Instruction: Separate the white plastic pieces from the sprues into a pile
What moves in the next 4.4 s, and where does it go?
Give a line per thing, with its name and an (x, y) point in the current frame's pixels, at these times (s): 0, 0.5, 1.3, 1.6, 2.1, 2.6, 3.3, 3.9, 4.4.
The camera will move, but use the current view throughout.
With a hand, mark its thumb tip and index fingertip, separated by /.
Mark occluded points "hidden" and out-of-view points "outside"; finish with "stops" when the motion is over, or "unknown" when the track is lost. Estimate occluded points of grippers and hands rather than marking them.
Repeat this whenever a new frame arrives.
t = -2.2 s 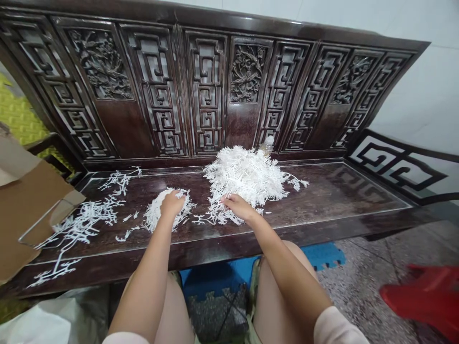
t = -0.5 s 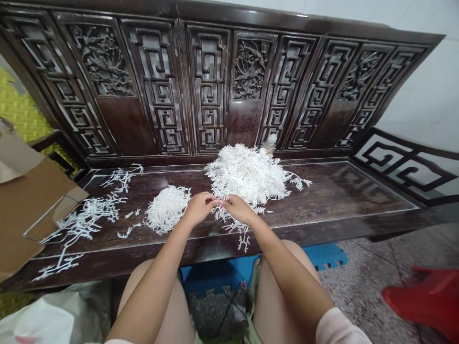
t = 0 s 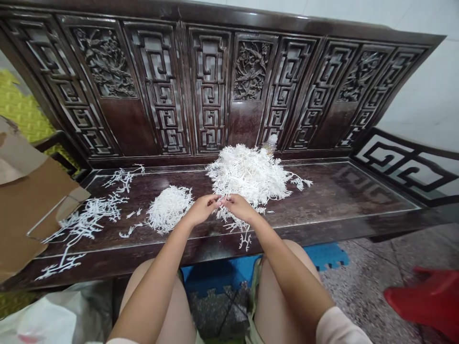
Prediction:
white branched plastic sprue: (236, 223) (241, 217) (237, 217) (235, 219) (237, 218) (234, 219) (233, 218) (238, 212) (234, 217)
left hand: (221, 202)/(223, 199) (216, 197)/(217, 203) (214, 198)/(220, 196) (222, 198)/(222, 203) (220, 196)/(219, 201) (179, 194)/(178, 196) (222, 201)/(223, 200) (184, 186)/(186, 189) (216, 190)/(220, 196)
right hand: (221, 200)/(223, 207) (229, 195)/(228, 201) (227, 196)/(226, 201) (224, 198)/(224, 204) (225, 199)/(226, 205) (226, 199)/(227, 206) (227, 194)/(226, 200) (231, 190)/(230, 197) (226, 194)/(225, 201)

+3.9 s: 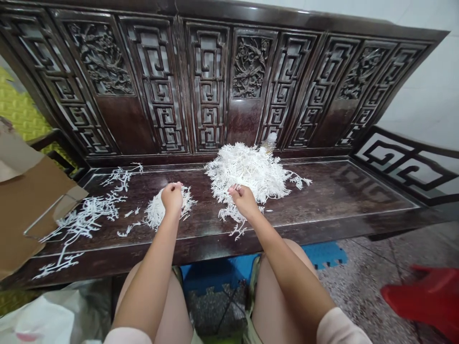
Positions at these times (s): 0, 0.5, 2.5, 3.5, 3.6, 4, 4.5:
white branched plastic sprue: (236, 212) (232, 217) (239, 214) (226, 213) (226, 213) (223, 211) (227, 207)
left hand: (182, 185)/(184, 189) (214, 190)/(218, 196) (174, 192)/(175, 192) (219, 193)/(220, 197) (219, 191)/(221, 195) (227, 197)/(228, 192) (225, 196)/(226, 201)

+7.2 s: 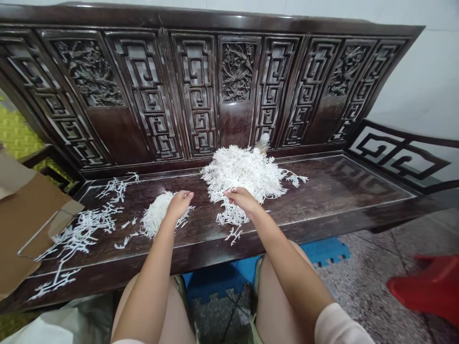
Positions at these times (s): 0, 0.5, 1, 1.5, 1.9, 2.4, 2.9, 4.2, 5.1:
white branched plastic sprue: (232, 215) (231, 217) (232, 213) (231, 215) (230, 214) (225, 216) (231, 212) (237, 204) (240, 203)
left hand: (192, 194)/(190, 194) (216, 199)/(215, 210) (218, 199)/(218, 211) (181, 210)/(178, 212) (219, 202)/(217, 197) (218, 197)/(220, 200) (222, 197)/(222, 205) (169, 210)/(164, 215) (216, 199)/(222, 201)
right hand: (223, 193)/(223, 196) (220, 197)/(221, 198) (222, 189)/(223, 193) (222, 193)/(224, 198) (222, 191)/(222, 192) (220, 192)/(221, 194) (224, 189)/(225, 191) (234, 180)/(235, 182) (256, 174)/(257, 176)

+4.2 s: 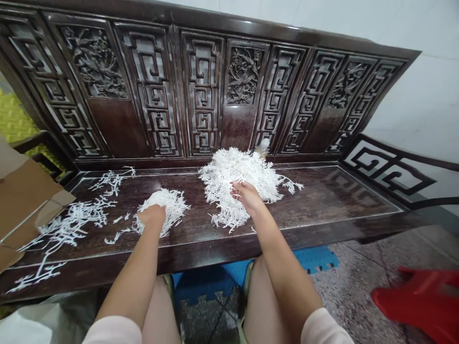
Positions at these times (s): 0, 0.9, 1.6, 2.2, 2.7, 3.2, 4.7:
white branched plastic sprue: (234, 206) (236, 206) (256, 196) (155, 276) (56, 205) (102, 187) (102, 187)
left hand: (165, 207)/(160, 213) (214, 200)/(220, 203) (220, 210)/(219, 216) (8, 311)/(47, 303) (34, 209)/outside (177, 218)/(181, 219) (223, 233)/(226, 226)
right hand: (233, 183)/(234, 185) (256, 178)/(256, 181) (267, 176)/(264, 177) (234, 190)/(228, 190) (232, 193)/(225, 193) (247, 186)/(242, 186) (233, 208)/(241, 196)

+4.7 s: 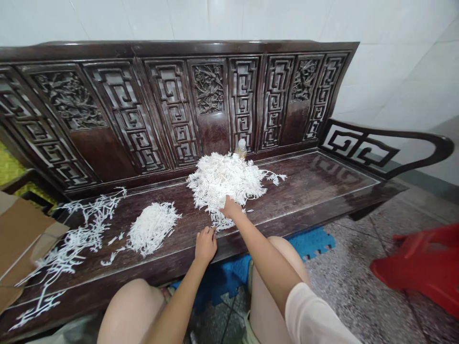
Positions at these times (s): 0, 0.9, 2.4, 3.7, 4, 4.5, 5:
white plastic sprue with leafy pieces: hidden hidden (224, 196) (191, 194) (187, 197) (177, 203) (178, 187)
left hand: (213, 234)/(216, 227) (210, 231)/(212, 227) (218, 210)/(212, 209) (171, 188)/(175, 192) (170, 190)/(172, 193) (160, 190)/(161, 192) (166, 190)/(170, 194)
right hand: (219, 209)/(226, 196) (228, 170)/(230, 172) (249, 171)/(245, 175) unknown

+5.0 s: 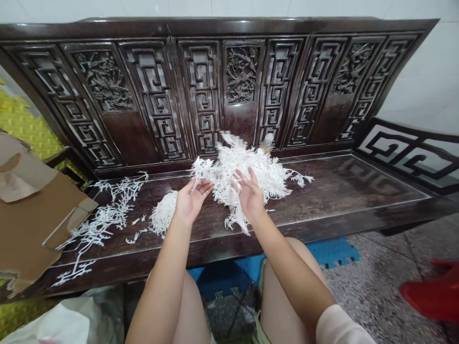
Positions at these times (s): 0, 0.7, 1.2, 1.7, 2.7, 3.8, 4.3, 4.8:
white plastic sprue with leafy pieces: (208, 177) (210, 220) (232, 226) (227, 225) (237, 224) (229, 219) (238, 214) (236, 219)
left hand: (196, 178)/(200, 183) (208, 182)/(210, 192) (226, 195)/(223, 200) (221, 189)/(220, 196) (216, 194)/(221, 197) (215, 192)/(215, 194) (173, 206)/(170, 207) (212, 193)/(213, 194)
right hand: (245, 178)/(250, 169) (219, 197)/(218, 189) (227, 197)/(233, 198) (226, 199)/(229, 201) (231, 204)/(236, 201) (221, 199)/(227, 200) (233, 194)/(237, 194) (234, 192)/(245, 184)

